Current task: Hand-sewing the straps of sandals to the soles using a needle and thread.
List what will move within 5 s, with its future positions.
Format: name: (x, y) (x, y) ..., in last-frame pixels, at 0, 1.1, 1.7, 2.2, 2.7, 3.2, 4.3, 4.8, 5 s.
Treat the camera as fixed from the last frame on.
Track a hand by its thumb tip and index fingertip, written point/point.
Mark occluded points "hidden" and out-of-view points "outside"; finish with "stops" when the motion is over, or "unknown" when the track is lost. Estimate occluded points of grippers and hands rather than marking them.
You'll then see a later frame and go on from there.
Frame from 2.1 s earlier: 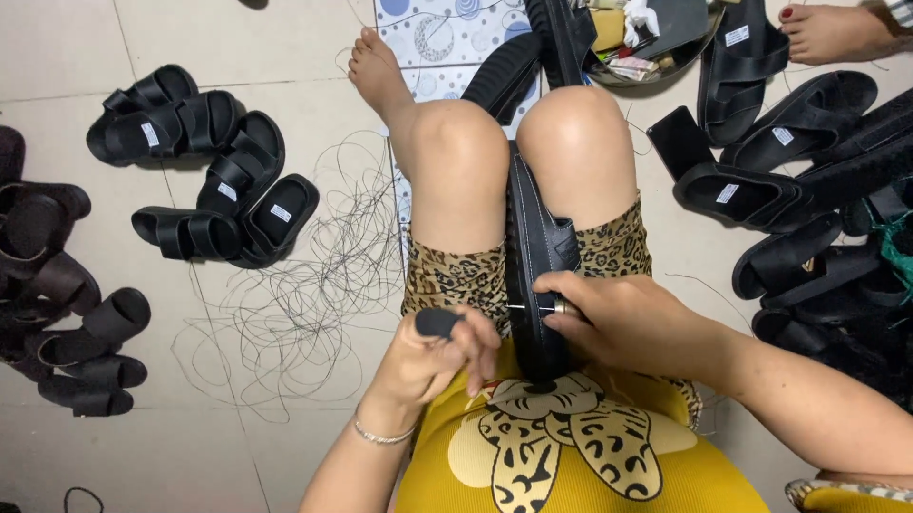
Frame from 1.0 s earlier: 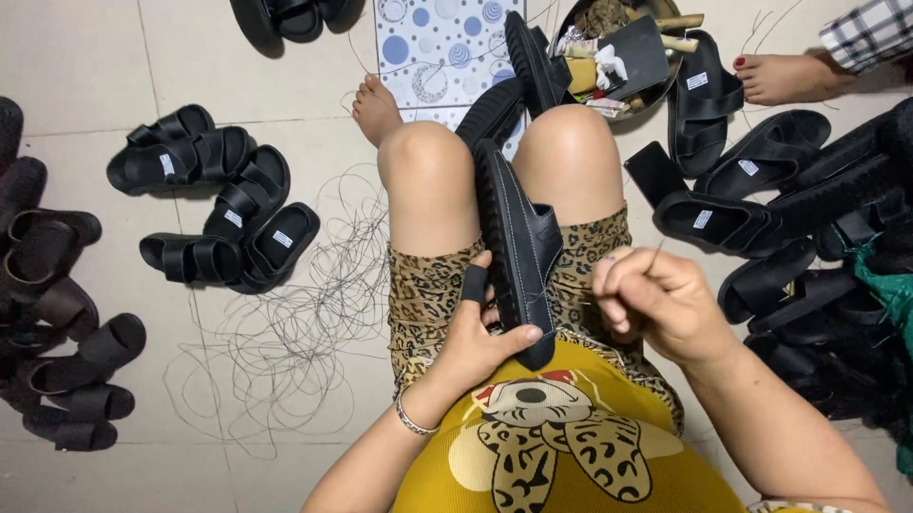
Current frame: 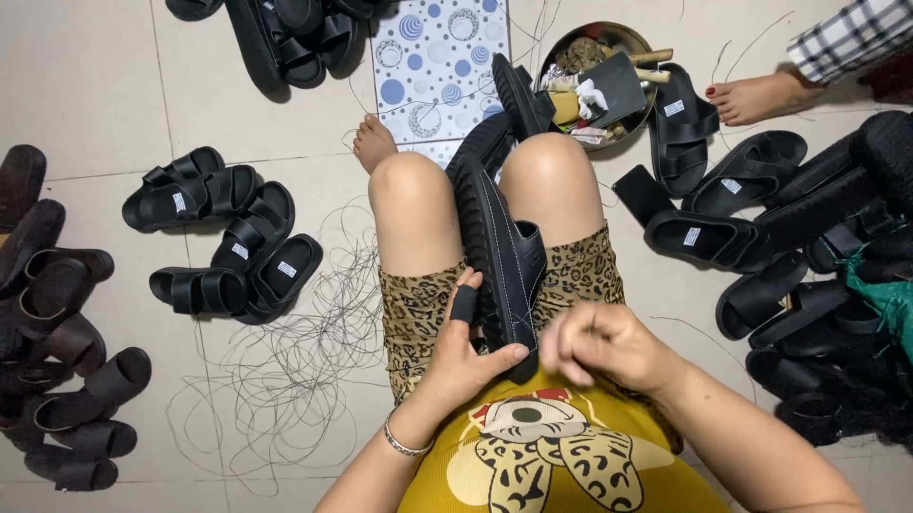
wooden-handled sewing awl: (596, 342) (593, 348) (598, 349) (560, 334) (655, 275) (597, 326) (740, 213) (588, 346) (604, 327)
left hand: (530, 352)/(480, 273) (541, 362)/(529, 367) (475, 348)/(466, 365) (489, 327)/(490, 309) (489, 329)/(490, 314) (549, 370)/(538, 376) (459, 328)/(458, 317) (450, 238)/(453, 230) (381, 185)/(411, 183)
right hand: (572, 340)/(562, 358) (570, 297)/(551, 306) (567, 364)/(548, 367) (548, 337)/(542, 315) (618, 257)/(622, 255) (559, 333)/(561, 338) (733, 194)/(739, 187) (578, 384)/(566, 387) (574, 358)/(581, 380)

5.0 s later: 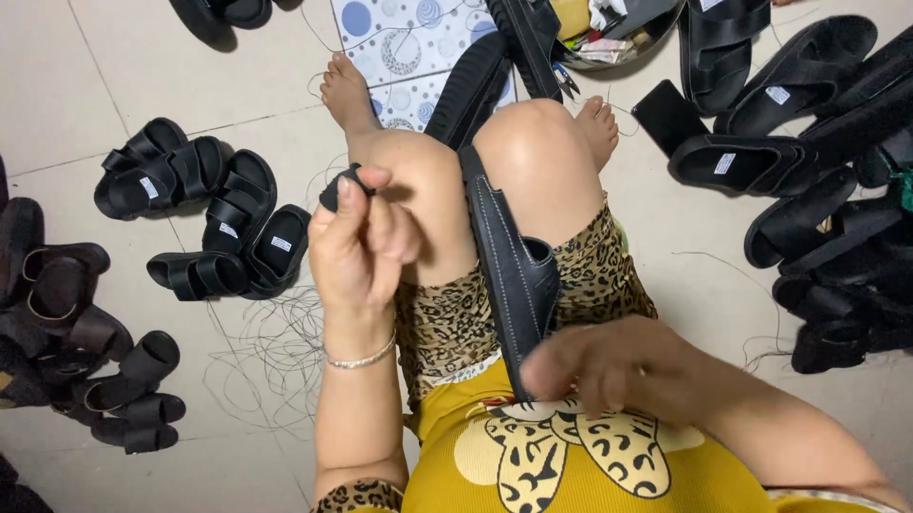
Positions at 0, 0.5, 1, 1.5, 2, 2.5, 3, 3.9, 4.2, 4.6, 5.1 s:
wooden-handled sewing awl: (625, 322) (673, 268) (594, 325) (594, 335) (537, 316) (590, 309) stops
left hand: (345, 185)/(382, 178) (333, 259)/(319, 230) (518, 383)/(488, 256) (523, 375)/(493, 256) (523, 365)/(483, 253) (544, 479)/(593, 440) outside/(574, 472) outside outside outside/(471, 503) (433, 387)/(452, 355)
right hand: (587, 387)/(596, 410) (665, 287)/(655, 224) (590, 361)/(540, 333) (601, 372)/(544, 322) (532, 326)/(525, 295) (494, 436)/(494, 421) outside outside/(467, 479) outside (420, 508)/outside (384, 484)/outside

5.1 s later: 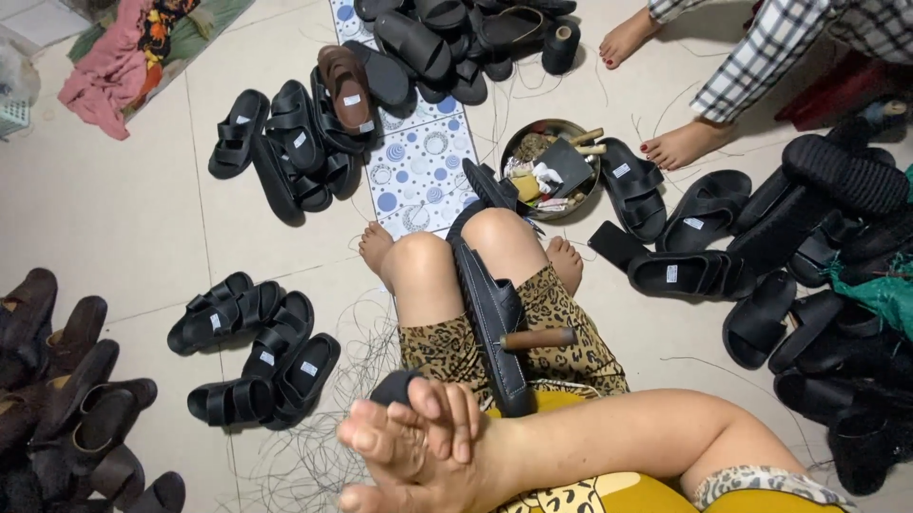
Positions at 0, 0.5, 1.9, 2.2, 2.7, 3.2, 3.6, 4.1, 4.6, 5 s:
wooden-handled sewing awl: (536, 339) (536, 339) (536, 339) (536, 339) (536, 339) (536, 339) (536, 339) (513, 342) (512, 337) (575, 327)
dark sewing thread: hidden hidden hidden hidden hidden hidden hidden hidden (477, 344) (508, 341)
left hand: (423, 431)/(440, 398) (350, 386)/(371, 353) (350, 386)/(374, 341) (458, 406)/(465, 379) (407, 397)/(443, 373) (398, 370)/(408, 304) (367, 376)/(393, 338) (461, 391)/(460, 387) (469, 361)/(473, 337) (423, 341)/(407, 314)
right hand: (374, 474)/(349, 490) (428, 442)/(409, 410) (394, 469)/(353, 412) (455, 447)/(469, 440) (391, 504)/(436, 472) (387, 489)/(365, 367) (387, 446)/(361, 388) (506, 350)/(515, 338) (509, 343)/(500, 322) (569, 361)/(543, 341)

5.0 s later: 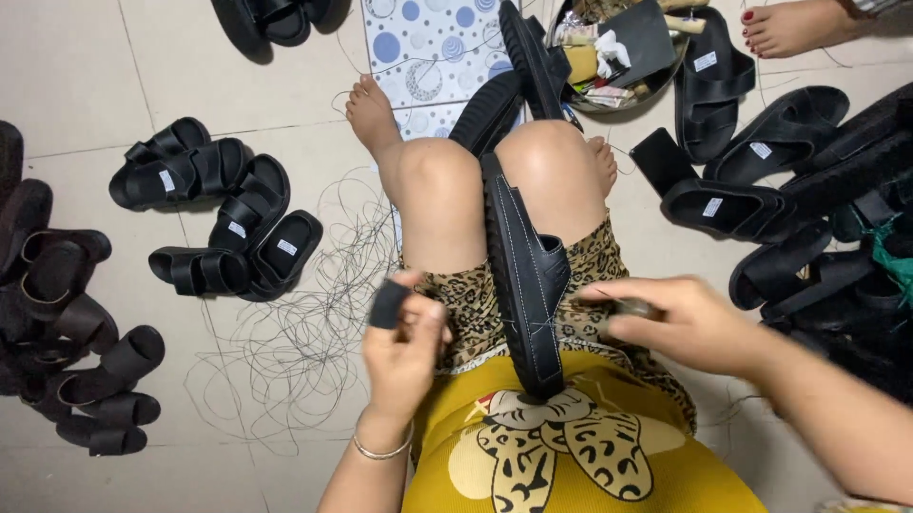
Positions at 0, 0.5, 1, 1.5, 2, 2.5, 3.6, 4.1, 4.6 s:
wooden-handled sewing awl: (632, 308) (596, 339) (616, 321) (636, 304) (772, 265) (883, 234) (686, 246) (580, 320) (543, 316)
dark sewing thread: (551, 321) (540, 324) (557, 321) (560, 306) (547, 310) (689, 256) (588, 300) hidden hidden
left hand: (447, 315)/(428, 277) (483, 327)/(481, 292) (483, 330)/(484, 307) (480, 328)/(472, 295) (544, 355)/(486, 271) (508, 376)/(484, 320) (336, 252)/(321, 239) (517, 364)/(490, 254) (516, 361)/(491, 259)
right hand: (616, 347)/(587, 313) (567, 344)/(565, 345) (584, 316)/(575, 296) (594, 299)/(599, 284) (575, 305)/(562, 295) (910, 187)/outside (660, 263)/(664, 204) (574, 338)/(529, 315) (534, 329)/(534, 307)

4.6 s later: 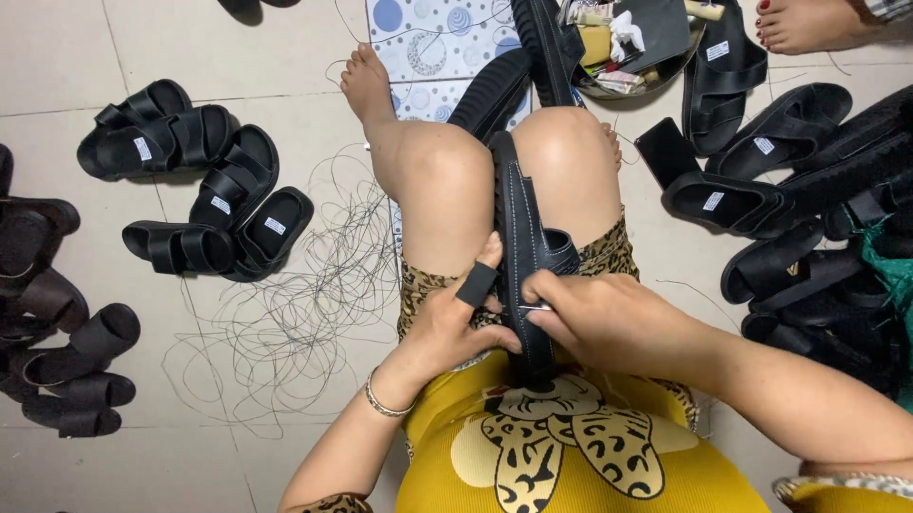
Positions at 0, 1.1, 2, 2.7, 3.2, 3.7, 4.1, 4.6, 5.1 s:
wooden-handled sewing awl: (551, 306) (617, 300) (590, 325) (844, 194) (759, 232) (670, 271) (597, 303) (596, 302) (569, 297)
dark sewing thread: hidden (539, 310) (534, 334) (555, 313) (556, 270) (558, 215) (544, 202) stops
left hand: (519, 348)/(500, 245) (485, 318)/(469, 322) (510, 404)/(501, 403) (470, 351)/(447, 382) (407, 167)/(442, 160) (352, 237)/(340, 200) (510, 347)/(504, 237) (517, 334)/(510, 236) (448, 326)/(453, 309)
right hand: (542, 319)/(542, 296) (571, 321)/(578, 333) (549, 340)/(547, 348) (797, 180)/(805, 162) (605, 354)/(590, 379) (637, 297)/(612, 253) (600, 341)/(546, 308) (587, 347)/(552, 294) (560, 319)/(537, 268)

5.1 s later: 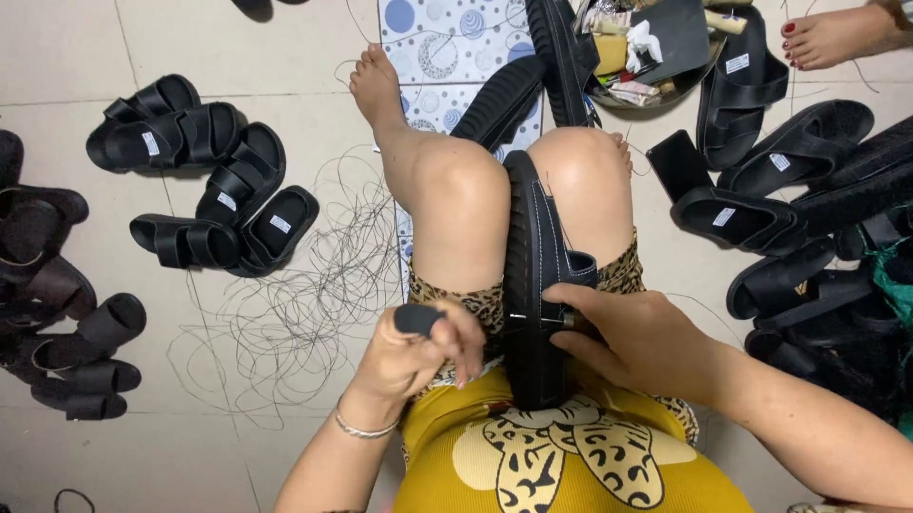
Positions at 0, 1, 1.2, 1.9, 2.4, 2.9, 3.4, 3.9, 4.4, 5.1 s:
wooden-handled sewing awl: (578, 319) (690, 326) (632, 348) (569, 339) (593, 340) (616, 340) (626, 286) (612, 306) (592, 309) (551, 313)
dark sewing thread: (556, 228) (568, 323) (558, 328) (528, 352) (549, 318) (553, 336) (575, 279) hidden hidden (500, 309)
left hand: (454, 344)/(459, 328) (547, 388)/(540, 387) (542, 389)/(534, 392) outside (438, 324)/(442, 290) (463, 249)/(468, 254) (328, 158)/(362, 169) (495, 324)/(482, 246) (521, 348)/(505, 239) (502, 317)/(500, 303)
right hand: (568, 340)/(546, 288) (638, 347)/(640, 325) (576, 353)/(587, 361) (538, 349)/(506, 342) (774, 172)/(750, 175) (600, 364)/(583, 298) (619, 252)/(614, 300) (603, 337)/(557, 295) (581, 368)/(545, 297) (555, 324)/(546, 292)

